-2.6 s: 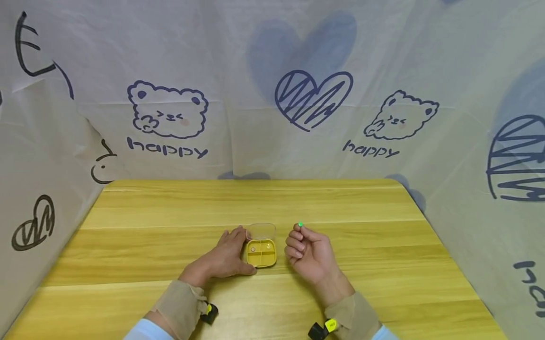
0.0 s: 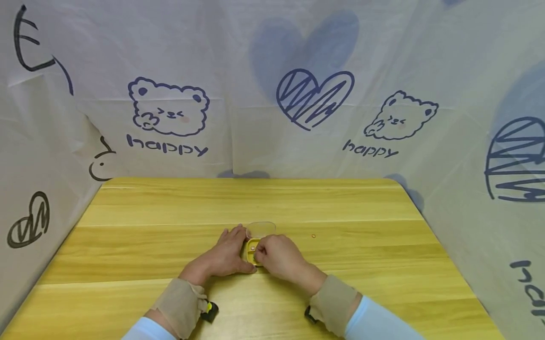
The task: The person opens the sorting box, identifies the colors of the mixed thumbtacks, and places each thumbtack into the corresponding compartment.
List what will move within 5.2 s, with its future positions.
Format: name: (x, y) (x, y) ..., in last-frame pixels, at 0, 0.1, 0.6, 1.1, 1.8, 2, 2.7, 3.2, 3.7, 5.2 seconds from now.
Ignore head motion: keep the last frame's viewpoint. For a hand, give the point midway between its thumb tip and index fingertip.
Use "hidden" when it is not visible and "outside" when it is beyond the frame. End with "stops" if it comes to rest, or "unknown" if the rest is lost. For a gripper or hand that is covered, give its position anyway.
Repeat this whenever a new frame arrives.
right hand: (259, 252) (257, 252) (270, 239) (312, 223) (311, 232) (312, 232) (312, 224) (303, 225) (302, 228) (304, 230)

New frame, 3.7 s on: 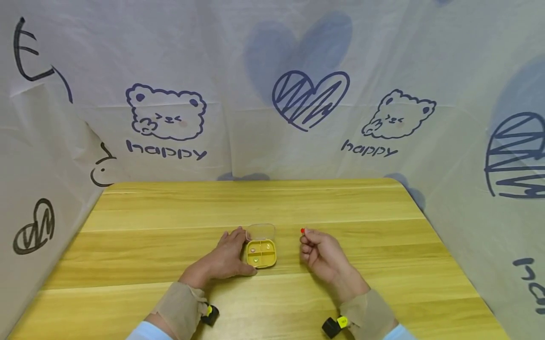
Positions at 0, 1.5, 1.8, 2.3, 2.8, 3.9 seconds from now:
red thumbtack: (303, 230) (307, 232) (306, 232) (305, 234) (300, 233) (270, 255)
right hand: (301, 229) (303, 231) (301, 232) (301, 234) (298, 232) (270, 248)

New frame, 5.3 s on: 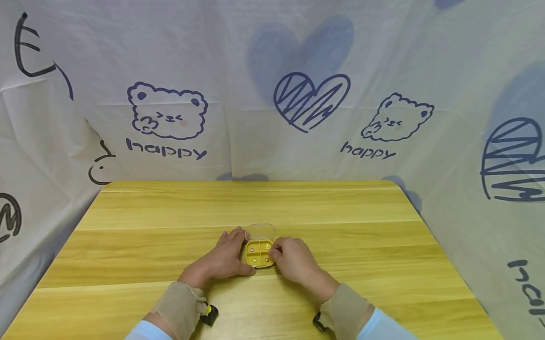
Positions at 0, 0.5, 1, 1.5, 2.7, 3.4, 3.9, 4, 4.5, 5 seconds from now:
right hand: (270, 249) (279, 229) (273, 221) (271, 229) (266, 245) stops

